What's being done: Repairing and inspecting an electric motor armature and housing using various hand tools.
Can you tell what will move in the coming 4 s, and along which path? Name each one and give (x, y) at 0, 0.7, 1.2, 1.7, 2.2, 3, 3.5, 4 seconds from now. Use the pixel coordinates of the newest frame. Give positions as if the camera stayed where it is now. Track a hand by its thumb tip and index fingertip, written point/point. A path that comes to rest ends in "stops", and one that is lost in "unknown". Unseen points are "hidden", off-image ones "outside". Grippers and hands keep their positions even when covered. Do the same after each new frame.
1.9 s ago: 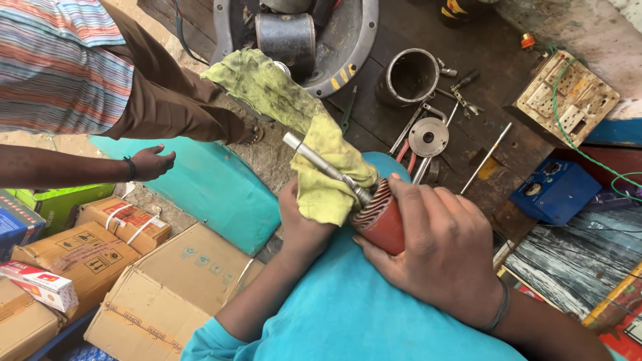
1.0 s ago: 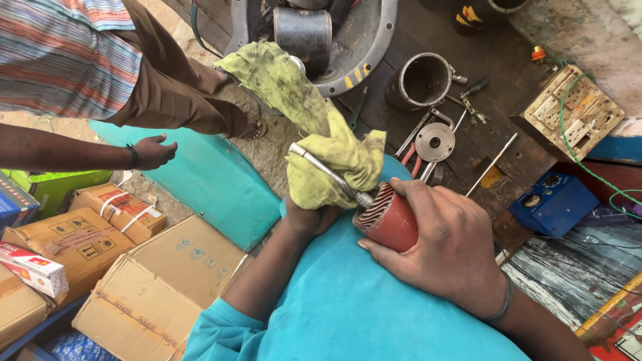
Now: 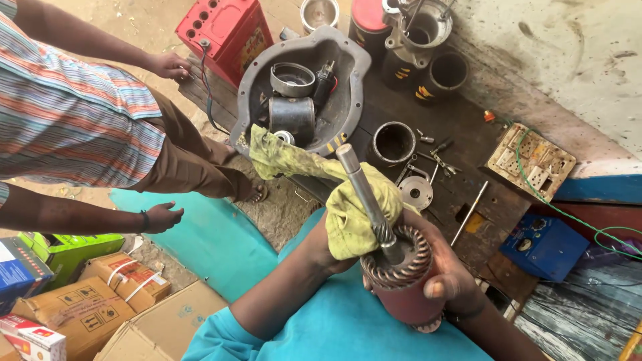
red motor armature with steel shaft: (401, 273) (390, 243) (392, 244) (440, 256) (456, 260) (413, 252) (401, 269) (485, 238)
yellow-green rag: (339, 191) (317, 171) (318, 168) (348, 176) (353, 179) (310, 166) (307, 167) (269, 175)
left hand: (372, 230)/(383, 196) (358, 200)/(352, 176) (358, 186)/(355, 165) (402, 212)/(401, 199) (421, 227)/(421, 213) (382, 181)/(390, 184) (316, 178)/(334, 179) (256, 185)/(263, 174)
right hand: (432, 290)/(373, 216) (405, 242)/(374, 197) (397, 256)/(385, 211) (472, 236)/(399, 247) (486, 244)/(411, 235) (435, 240)/(382, 219) (414, 269)/(368, 221) (519, 233)/(452, 226)

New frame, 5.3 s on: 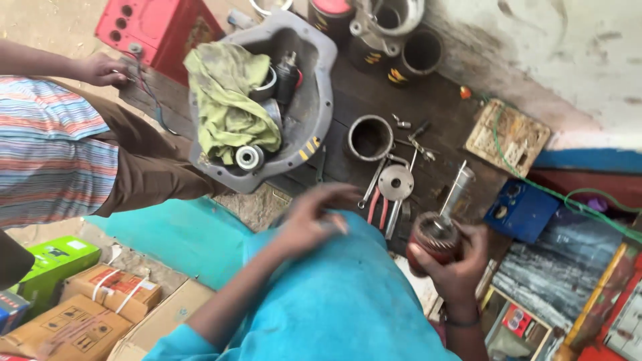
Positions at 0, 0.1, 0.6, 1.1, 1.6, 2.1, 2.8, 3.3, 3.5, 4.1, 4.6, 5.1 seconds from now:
red motor armature with steel shaft: (434, 239) (410, 209) (235, 177) (226, 146) (224, 144) (230, 156) (241, 169) (238, 157) (240, 155) (238, 140) stops
silver motor end housing with long bolts: (387, 18) (387, 18) outside outside outside (372, 124) (356, 99) stops
round red can lid: (331, 4) (331, 4) (331, 4) (331, 4) (331, 4) (331, 4) (331, 4) outside outside outside outside outside
left hand: (347, 224)/(353, 188) (372, 257)/(381, 184) (258, 184)/(247, 157) (241, 153)/(239, 140) (240, 154)/(240, 137) (248, 168)/(243, 145) (260, 181)/(251, 166) (259, 169)/(248, 152) (260, 166)/(248, 147) (260, 148)/(245, 130) stops
right hand: (415, 246)/(453, 230) (386, 223)/(428, 195) (375, 7)/outside (376, 25)/(382, 21) (395, 31)/(385, 7) (375, 159)/(372, 139) (316, 42)/(325, 32) (323, 18)/outside (321, 3)/outside (344, 30)/outside (307, 21)/outside (307, 19)/outside

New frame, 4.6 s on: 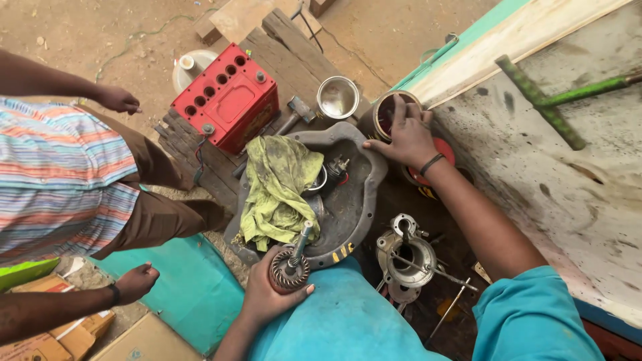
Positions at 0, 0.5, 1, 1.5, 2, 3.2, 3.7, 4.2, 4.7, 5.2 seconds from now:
red motor armature with steel shaft: (290, 269) (291, 270) (281, 263) outside outside outside outside outside outside outside
left hand: (312, 290)/(294, 253) (312, 292)/(295, 255) (305, 283)/(290, 260) outside outside outside outside outside outside outside
right hand: (364, 147)/(400, 95) (365, 144)/(396, 94) (482, 110)/(418, 118) outside/(442, 352) outside outside outside outside outside outside

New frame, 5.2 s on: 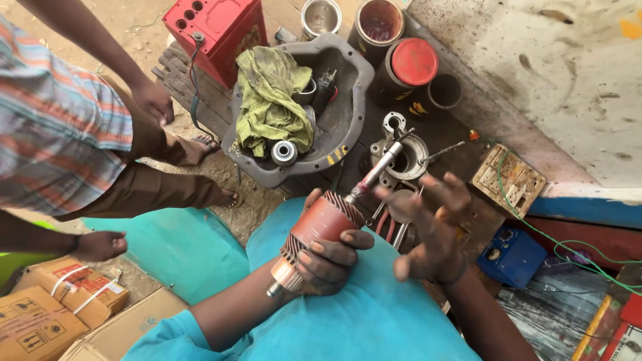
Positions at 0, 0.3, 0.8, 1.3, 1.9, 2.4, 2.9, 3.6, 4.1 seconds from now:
red motor armature with steel shaft: (329, 223) (330, 225) (319, 222) (323, 232) (348, 245) (354, 256) (359, 255) (340, 238) (340, 238)
left hand: (315, 189)/(340, 237) (317, 189)/(341, 239) (309, 188)/(321, 223) (302, 196)/(340, 242) (343, 221)/(371, 257) (372, 252)/(381, 259) (376, 257)/(381, 263) (337, 206)/(364, 253) (337, 206)/(361, 251)
right hand: (392, 279)/(397, 190) (385, 283)/(387, 201) (372, 245)/(380, 188) (432, 163)/(378, 149) (431, 235)/(438, 164) (380, 272)/(367, 182) (405, 299)/(406, 214) (411, 279)/(431, 204) (389, 268)/(387, 196)

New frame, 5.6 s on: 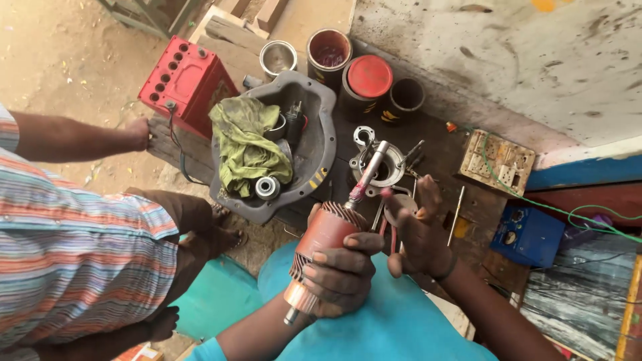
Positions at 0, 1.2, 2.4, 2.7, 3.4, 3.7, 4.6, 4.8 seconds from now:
red motor armature with steel shaft: (331, 237) (348, 249) (341, 247) (342, 247) (347, 247) (342, 247) (356, 273) (365, 278)
left hand: (315, 202)/(344, 240) (333, 214)/(360, 258) (327, 212)/(350, 258) (327, 212)/(351, 257) (331, 211)/(361, 257) (328, 213)/(356, 258) (331, 239)/(385, 285) (345, 245)/(391, 293)
right hand: (386, 270)/(400, 207) (395, 258)/(405, 202) (480, 200)/(428, 144) (470, 215)/(438, 153) (473, 195)/(436, 147) (465, 169)/(403, 164) (500, 198)/(399, 192) (506, 195)/(400, 197)

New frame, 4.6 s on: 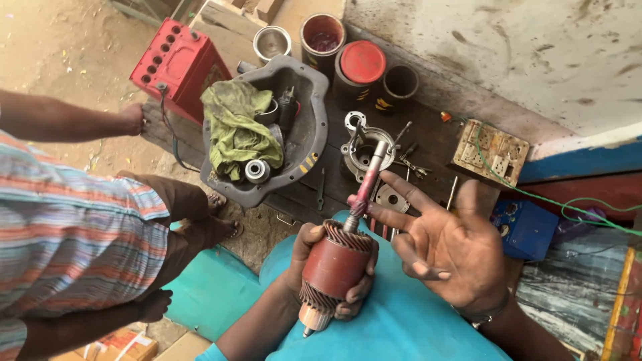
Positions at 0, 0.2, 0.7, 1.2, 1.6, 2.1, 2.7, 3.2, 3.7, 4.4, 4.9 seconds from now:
red motor armature with steel shaft: (338, 258) (348, 262) (367, 270) (375, 270) (373, 264) (380, 266) (380, 262) (369, 253) (335, 248) (271, 272) (261, 265)
yellow-green rag: (239, 126) (239, 126) (239, 126) (239, 126) (239, 126) (239, 126) (239, 126) (239, 126) (239, 126) (243, 136) (360, 74)
left hand: (314, 225)/(367, 269) (327, 230)/(374, 277) (367, 261)/(393, 269) (398, 275)/(406, 254) (389, 264)/(399, 247) (400, 266)/(402, 247) (403, 262)/(396, 256) (384, 239)/(386, 248) (329, 224)/(353, 244) (247, 258)/(294, 263) (238, 244)/(287, 252)
right hand: (473, 177)/(378, 176) (480, 175)/(379, 181) (548, 204)/(429, 195) (447, 328)/(453, 265) (445, 300)/(473, 228) (409, 300)/(407, 224) (425, 305)/(441, 218) (563, 216)/(468, 160) (471, 172)/(434, 134) (276, 116)/(260, 108) (444, 41)/(442, 29)

